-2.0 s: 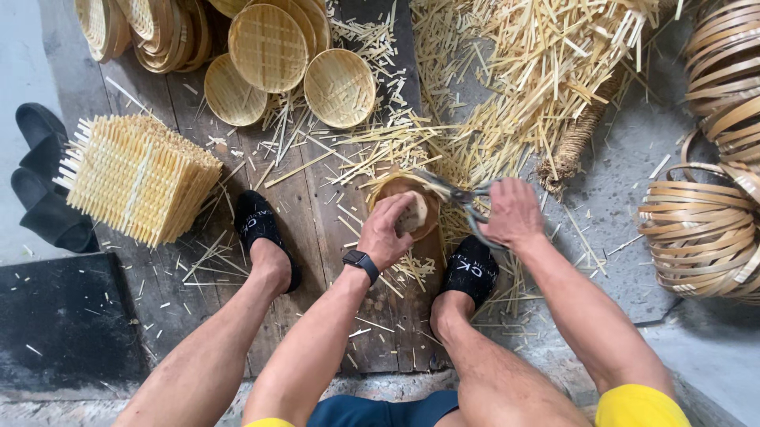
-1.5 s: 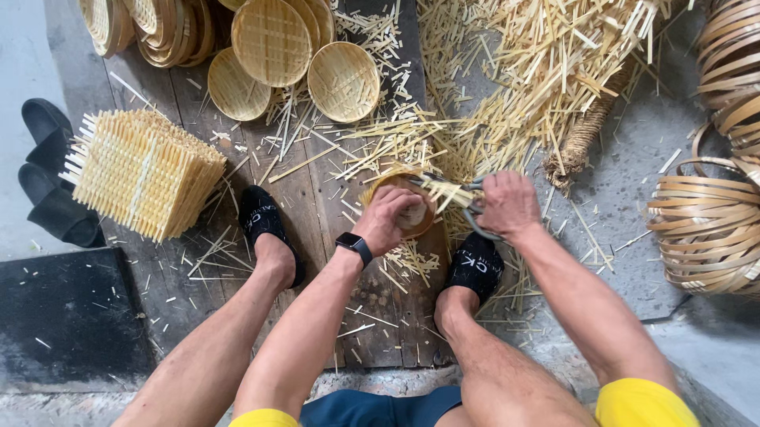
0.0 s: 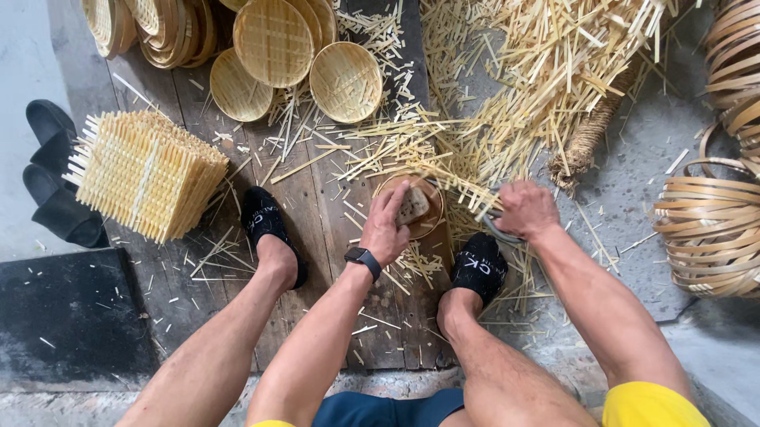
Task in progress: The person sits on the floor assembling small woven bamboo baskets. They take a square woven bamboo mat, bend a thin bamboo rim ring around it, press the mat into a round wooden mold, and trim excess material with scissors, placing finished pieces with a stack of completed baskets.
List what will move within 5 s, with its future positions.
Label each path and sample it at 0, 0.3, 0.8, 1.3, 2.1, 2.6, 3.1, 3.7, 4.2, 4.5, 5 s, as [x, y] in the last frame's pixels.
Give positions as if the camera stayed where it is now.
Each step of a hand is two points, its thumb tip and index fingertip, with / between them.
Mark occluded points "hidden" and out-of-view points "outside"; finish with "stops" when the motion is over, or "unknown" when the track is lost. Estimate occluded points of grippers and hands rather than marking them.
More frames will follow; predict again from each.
large metal scissors: [481, 204] [465, 197] [470, 195] [514, 177] stops
round wooden mold with handle: [411, 205] [413, 209] [413, 211] [411, 213] [413, 221] [410, 224] [407, 223] [433, 207] [455, 209] [452, 210] [404, 228]
small round woven bamboo basket: [407, 204] [408, 208] [408, 209] [410, 213] [414, 225] [410, 227] [407, 226] [428, 190] [375, 187] outside hidden
left hand: [400, 229]/[404, 180] [394, 228]/[417, 187] [421, 236]/[425, 194] [401, 196]/[384, 181] [389, 208]/[392, 203] [390, 235]/[394, 228] [390, 242]/[382, 220] [418, 184]/[420, 175] [365, 132]/[363, 153] [265, 47]/[292, 43] [378, 225]/[385, 225]
right hand: [503, 204]/[512, 203] [480, 215]/[502, 189] [486, 208]/[510, 194] [509, 203]/[542, 186] [443, 218]/[441, 220] [435, 223]/[436, 226] [434, 237]/[433, 239] [420, 221]/[440, 215] [468, 222]/[458, 212] [463, 221]/[455, 212] [499, 222]/[524, 199]

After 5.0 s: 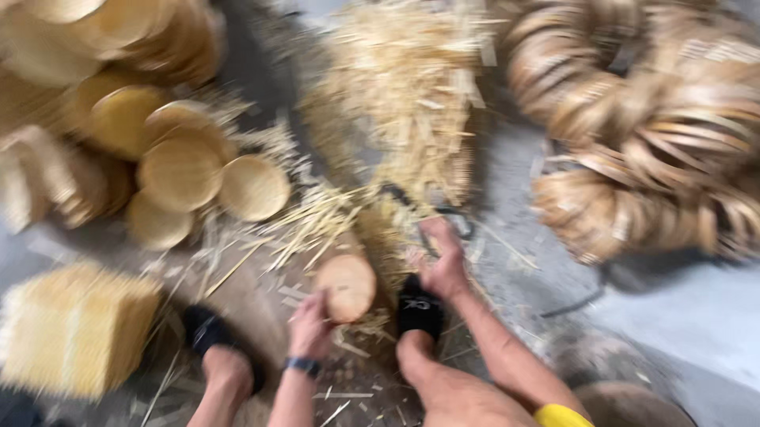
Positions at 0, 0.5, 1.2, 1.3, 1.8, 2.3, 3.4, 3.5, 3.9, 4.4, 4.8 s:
large metal scissors: [425, 213] [425, 213] [425, 213] [425, 213] [425, 213] [425, 226] [731, 384] [733, 395] [550, 407] [436, 239] [426, 222]
round wooden mold with handle: [346, 287] [298, 288] [304, 283] [305, 283] [303, 283] [295, 294] [301, 285] stops
tied bundle of bamboo rim rings: [635, 213] [647, 221] outside outside outside stops
left hand: [321, 293]/[329, 291] [281, 306]/[282, 306] [288, 298]/[288, 298] [289, 298]/[289, 298] [289, 300]/[289, 301] [280, 312]/[286, 313] [289, 302]/[297, 306] [288, 303]/[296, 307] [288, 304]/[297, 308] [289, 309]/[294, 314] [294, 306]/[287, 305]
right hand: [414, 251]/[427, 226] [572, 224]/[640, 221] outside outside [600, 260]/[637, 229] [443, 253]/[446, 226] [692, 384]/outside [693, 398]/outside [527, 413]/[543, 426] [435, 265]/[448, 248] [427, 259]/[430, 254]

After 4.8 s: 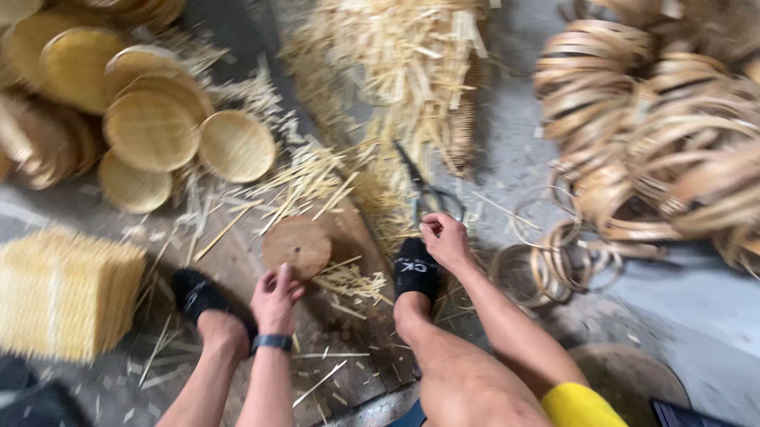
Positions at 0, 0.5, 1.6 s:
round wooden mold with handle: [296, 248] [299, 229] hidden
square woven bamboo mat: hidden [27, 280] [298, 219]
left hand: [284, 268]/[278, 267] [116, 263]/[59, 261] [307, 263]/[283, 244]
right hand: [421, 222]/[424, 217] [373, 247]/[377, 243] [335, 215]/[338, 209]

